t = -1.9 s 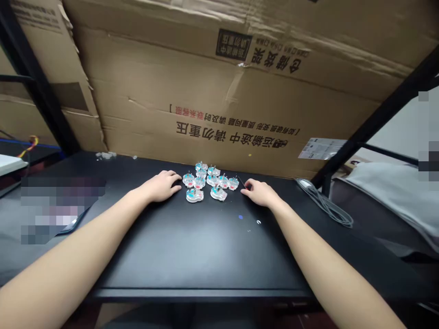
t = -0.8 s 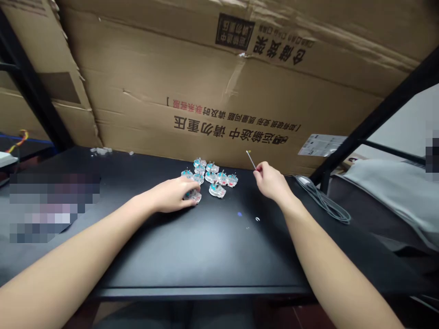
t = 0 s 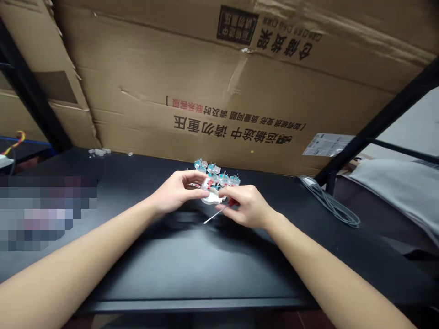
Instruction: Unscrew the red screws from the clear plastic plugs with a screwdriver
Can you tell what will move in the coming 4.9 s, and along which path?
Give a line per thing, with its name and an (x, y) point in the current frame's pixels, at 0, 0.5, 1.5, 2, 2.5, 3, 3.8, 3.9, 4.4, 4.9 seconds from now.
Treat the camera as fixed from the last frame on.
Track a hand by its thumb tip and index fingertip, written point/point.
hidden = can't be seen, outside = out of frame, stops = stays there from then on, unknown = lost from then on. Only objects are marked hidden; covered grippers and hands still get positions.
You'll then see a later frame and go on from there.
screwdriver with purple and red handle: (225, 209) (234, 188) (238, 190) (233, 192) (236, 189) (241, 187) (245, 185) stops
small red clamp with screws: (209, 185) (209, 181) (211, 180) (210, 182) (213, 181) (208, 177) stops
left hand: (213, 196)/(212, 183) (214, 197)/(217, 174) (212, 189)/(218, 177) (214, 198)/(217, 185) (217, 193)/(218, 194) (212, 186)/(217, 180) (215, 188)/(217, 183) (215, 187)/(219, 181) (213, 188)/(214, 179) (212, 189)/(214, 176)
right hand: (218, 206)/(219, 202) (235, 189)/(231, 198) (237, 188)/(238, 200) (230, 190)/(236, 207) (234, 189)/(246, 202) (241, 176)/(236, 177) (249, 175)/(253, 170) (250, 177)/(258, 169) (245, 182)/(259, 167) (251, 175)/(255, 163)

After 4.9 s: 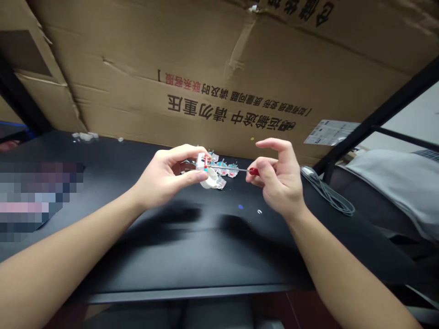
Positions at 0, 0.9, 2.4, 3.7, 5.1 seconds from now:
screwdriver with purple and red handle: (248, 171) (248, 168) (238, 173) (248, 165) (232, 180)
clear plastic plug with teal insert: (205, 170) (211, 164) (205, 166) (209, 161) (158, 178)
small red clamp with screws: (206, 163) (208, 163) (210, 169) (206, 166) (222, 198)
left hand: (210, 176)/(212, 162) (212, 178)/(215, 160) (212, 182)/(216, 174) (212, 175)/(215, 163) (168, 186)/(172, 175)
right hand: (255, 161)/(259, 147) (254, 164)/(247, 172) (235, 170)/(244, 187) (253, 161)/(258, 148) (218, 185)/(225, 187)

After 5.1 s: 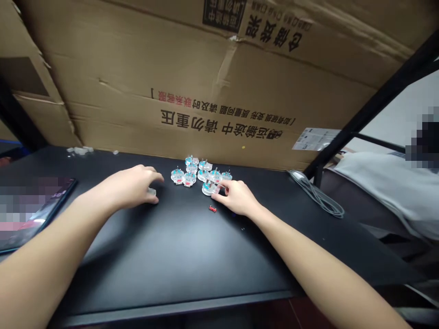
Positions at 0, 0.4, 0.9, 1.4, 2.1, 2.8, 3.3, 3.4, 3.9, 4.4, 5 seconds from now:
screwdriver with purple and red handle: (225, 188) (224, 192) (232, 173) (227, 184) (225, 193) (234, 186) (237, 183) (237, 179) (240, 176) (237, 177) (234, 179)
clear plastic plug with teal insert: (151, 192) (138, 192) stops
clear plastic plug with teal insert: (211, 189) (203, 198) (205, 185) (201, 186) (196, 188) (198, 184) (197, 186) (197, 185) stops
small red clamp with screws: hidden (213, 197) (203, 174) (200, 170) (202, 187) (199, 177) (198, 174) stops
left hand: (163, 198)/(166, 187) (209, 210)/(212, 191) (206, 190)/(206, 177) (201, 186)/(209, 174) (201, 197)/(204, 190) (200, 185)/(203, 183) (201, 179)/(204, 183) (200, 179)/(204, 182) (202, 180)/(207, 178) (200, 178)/(204, 177) (199, 178)/(204, 173)
right hand: (212, 194)/(219, 195) (212, 207)/(213, 196) (220, 189)/(219, 183) (227, 186)/(216, 189) (219, 189)/(233, 210) (231, 176)/(228, 178) (240, 176)/(240, 167) (240, 175)/(245, 160) (240, 179)/(249, 158) (237, 180)/(246, 160) (234, 180)/(231, 185)

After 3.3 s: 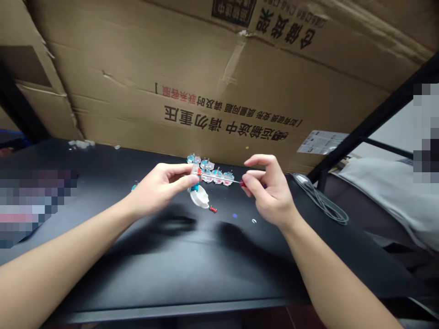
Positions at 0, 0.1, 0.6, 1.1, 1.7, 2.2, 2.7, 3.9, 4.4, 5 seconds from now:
left hand: (202, 178)/(205, 182) (201, 177)/(205, 181) (203, 179)/(208, 176) (201, 176)/(205, 175) (200, 176)/(205, 171) (204, 180)/(211, 175) (202, 178)/(212, 174) (205, 188)/(209, 183) (203, 187)/(207, 182) (201, 182)/(205, 173)
right hand: (243, 176)/(244, 166) (243, 175)/(249, 159) (243, 179)/(253, 157) (239, 180)/(251, 159) (237, 179)/(233, 185) (238, 180)/(235, 184) (238, 180)/(235, 185) (245, 167)/(237, 171) (249, 168)/(249, 162) (239, 177)/(235, 179)

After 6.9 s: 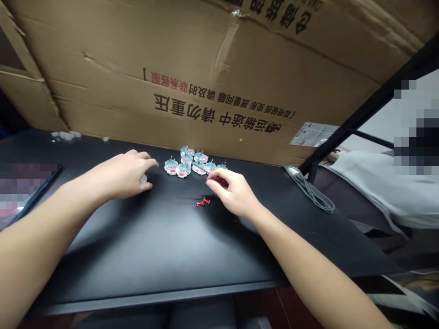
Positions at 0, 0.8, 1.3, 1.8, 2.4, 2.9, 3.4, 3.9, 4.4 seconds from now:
screwdriver with purple and red handle: (217, 179) (213, 178) (228, 168) (224, 175) (220, 180) (219, 181) (221, 176) (236, 172) (232, 166)
clear plastic plug with teal insert: (158, 178) (125, 170) stops
clear plastic plug with teal insert: (171, 166) (173, 172) (183, 167) (194, 178) (183, 178) (184, 181) (188, 185) (181, 168) (174, 165)
right hand: (208, 181)/(207, 184) (212, 178)/(215, 190) (225, 168)/(228, 182) (221, 176)/(226, 190) (217, 179)/(222, 195) (218, 181)/(230, 192) (220, 176)/(227, 187) (242, 166)/(248, 154) (239, 169)/(249, 150)

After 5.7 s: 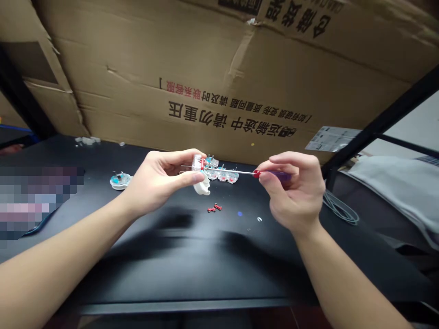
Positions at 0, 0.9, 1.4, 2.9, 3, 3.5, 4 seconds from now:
clear plastic plug with teal insert: (200, 174) (207, 176) (207, 175) (206, 183) (207, 182) (205, 178) (204, 176)
left hand: (205, 178)/(206, 166) (211, 187)/(213, 165) (212, 184)/(215, 166) (212, 182)/(217, 178) (213, 182)/(219, 177) (212, 180)/(215, 171) (209, 179)/(211, 169)
right hand: (261, 173)/(268, 162) (254, 172)/(243, 179) (256, 172)/(244, 180) (254, 179)/(250, 178) (259, 174)/(255, 166) (258, 176)/(270, 161) (256, 176)/(269, 160)

